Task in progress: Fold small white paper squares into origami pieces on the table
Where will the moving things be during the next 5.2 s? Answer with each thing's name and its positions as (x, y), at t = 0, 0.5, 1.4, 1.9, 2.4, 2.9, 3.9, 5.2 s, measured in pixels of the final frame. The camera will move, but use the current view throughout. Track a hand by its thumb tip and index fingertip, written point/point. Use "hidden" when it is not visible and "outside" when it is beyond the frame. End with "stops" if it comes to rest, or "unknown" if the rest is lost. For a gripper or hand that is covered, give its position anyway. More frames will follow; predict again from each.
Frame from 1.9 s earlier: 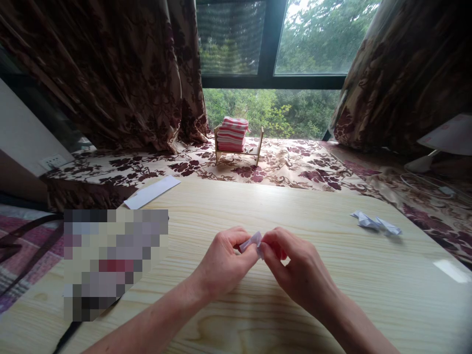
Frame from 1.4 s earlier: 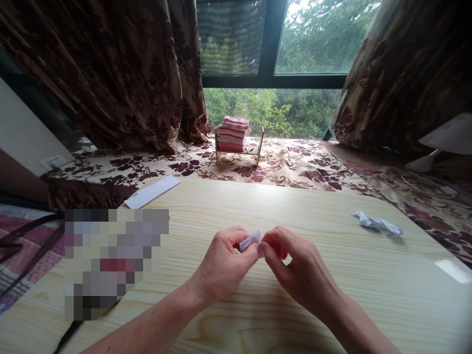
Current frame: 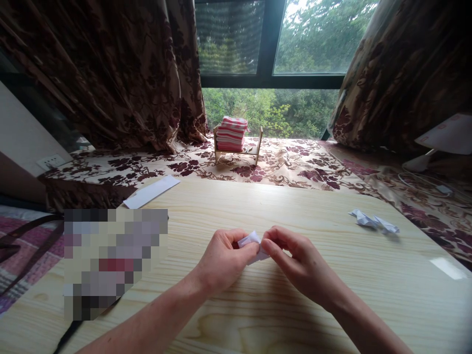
left hand: (263, 245)/(258, 260) (258, 233)/(250, 252) (255, 242)/(261, 252) (252, 244)/(252, 255) (253, 248)/(255, 257) (251, 248)/(255, 256) (253, 248)/(253, 258) (255, 247)/(252, 260)
right hand: (265, 240)/(268, 256) (271, 237)/(265, 238) (264, 243)/(267, 253) (264, 248)/(257, 248) (263, 247)/(261, 253) (267, 248)/(256, 251) (266, 250)/(260, 260) (265, 248)/(257, 252)

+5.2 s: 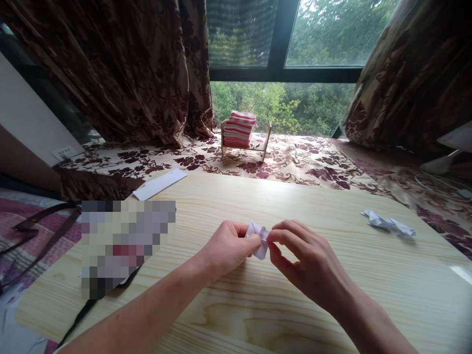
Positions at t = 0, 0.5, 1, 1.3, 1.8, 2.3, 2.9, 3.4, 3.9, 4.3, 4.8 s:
left hand: (263, 241)/(260, 253) (262, 247)/(258, 258) (260, 244)/(258, 253) (261, 244)/(260, 252) (266, 240)/(266, 249) (266, 245)/(265, 253) (264, 245)/(264, 254) (269, 239)/(269, 247) (270, 235)/(267, 246) (262, 228)/(263, 240) (266, 223)/(270, 240)
right hand: (274, 243)/(265, 246) (272, 245)/(265, 251) (274, 242)/(269, 248) (275, 244)/(267, 250) (273, 244)/(265, 251) (272, 244)/(266, 248) (275, 242)/(269, 250) (274, 244)/(267, 250) (277, 241)/(267, 246) (281, 229)/(277, 235) (273, 232)/(273, 244)

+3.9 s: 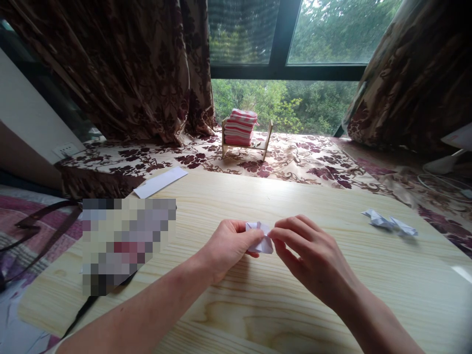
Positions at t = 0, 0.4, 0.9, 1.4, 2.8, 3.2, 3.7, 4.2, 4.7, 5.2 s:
small folded white paper square: (260, 237) (257, 229) (263, 232) (261, 234) (268, 247) (262, 236) (263, 236) (261, 233) (262, 230) (261, 227)
left hand: (270, 234)/(267, 245) (263, 226)/(263, 239) (266, 222)/(271, 239) (272, 232)/(272, 239) (280, 246)/(277, 263) (273, 235)/(277, 245) (274, 230)/(275, 241) (273, 226)/(272, 236) (269, 226)/(272, 234) (268, 223)/(270, 226)
right hand: (278, 240)/(267, 244) (282, 228)/(278, 233) (274, 231)/(274, 243) (272, 231)/(271, 244) (268, 234)/(270, 248) (273, 228)/(275, 246) (272, 231)/(276, 248) (276, 226)/(278, 245) (278, 224)/(275, 240) (275, 228)/(274, 222)

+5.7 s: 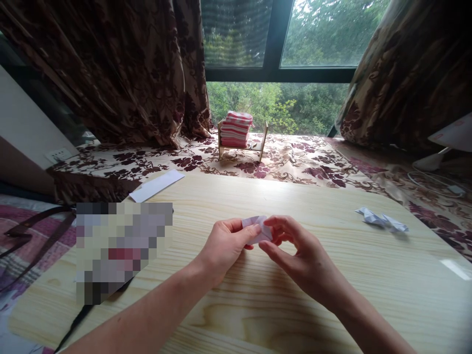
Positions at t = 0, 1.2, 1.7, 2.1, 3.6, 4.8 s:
left hand: (266, 227)/(269, 232) (266, 228)/(269, 236) (261, 233)/(267, 242) (262, 234)/(267, 244) (268, 232)/(261, 245) (265, 232)/(258, 248)
right hand: (264, 239)/(264, 227) (273, 236)/(264, 236) (272, 235)/(269, 242) (271, 235)/(269, 241) (267, 232)/(268, 245) (279, 229)/(272, 231)

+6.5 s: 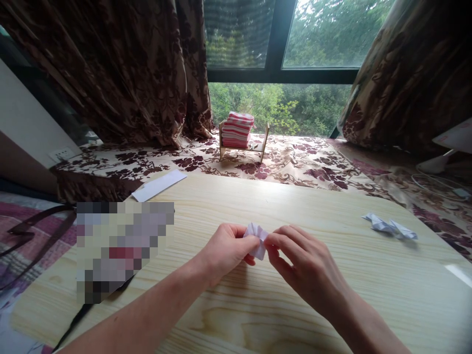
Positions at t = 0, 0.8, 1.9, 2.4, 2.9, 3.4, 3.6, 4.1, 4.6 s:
small folded white paper square: (256, 240) (255, 242) (260, 242) (262, 243) (267, 249) (266, 248) (263, 250) (258, 231) (263, 237)
left hand: (263, 244)/(264, 253) (266, 239)/(267, 247) (268, 240)/(261, 252) (270, 239)/(268, 247) (274, 248)/(276, 260) (271, 246)/(271, 263) (268, 246)/(265, 265) (262, 230)/(264, 242) (266, 231)/(266, 245)
right hand: (273, 245)/(264, 249) (272, 245)/(261, 251) (269, 238)/(267, 250) (271, 235)/(277, 256) (270, 236)/(269, 247) (267, 238)/(268, 250) (265, 239)/(267, 251) (278, 225)/(278, 250) (272, 231)/(270, 248)

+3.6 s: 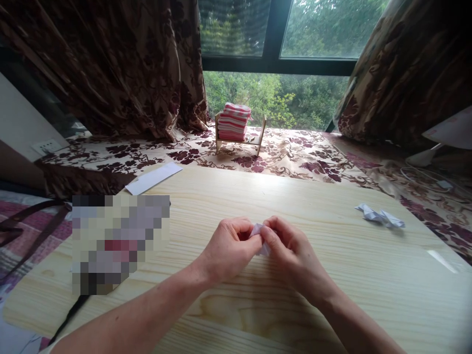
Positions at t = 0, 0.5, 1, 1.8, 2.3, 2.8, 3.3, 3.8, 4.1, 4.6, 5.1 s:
small folded white paper square: (260, 238) (255, 220) (259, 226) (256, 229) (264, 236) (265, 245) (265, 223) (270, 225) (264, 227) (271, 233) (267, 230)
left hand: (264, 235)/(261, 252) (258, 220)/(261, 231) (263, 220)/(263, 234) (264, 226)/(264, 233) (273, 232)/(266, 249) (271, 236)/(267, 260) (274, 225)/(276, 233) (272, 228)/(272, 236) (262, 218)/(259, 230) (267, 229)/(269, 243) (273, 232)/(270, 247)
right hand: (262, 227)/(263, 240) (274, 214)/(274, 238) (269, 220)/(266, 237) (267, 221)/(271, 240) (268, 223)/(268, 238) (267, 219)/(272, 241) (274, 215)/(274, 233) (272, 217)/(268, 227) (267, 222)/(264, 229) (272, 218)/(271, 230) (272, 216)/(271, 230)

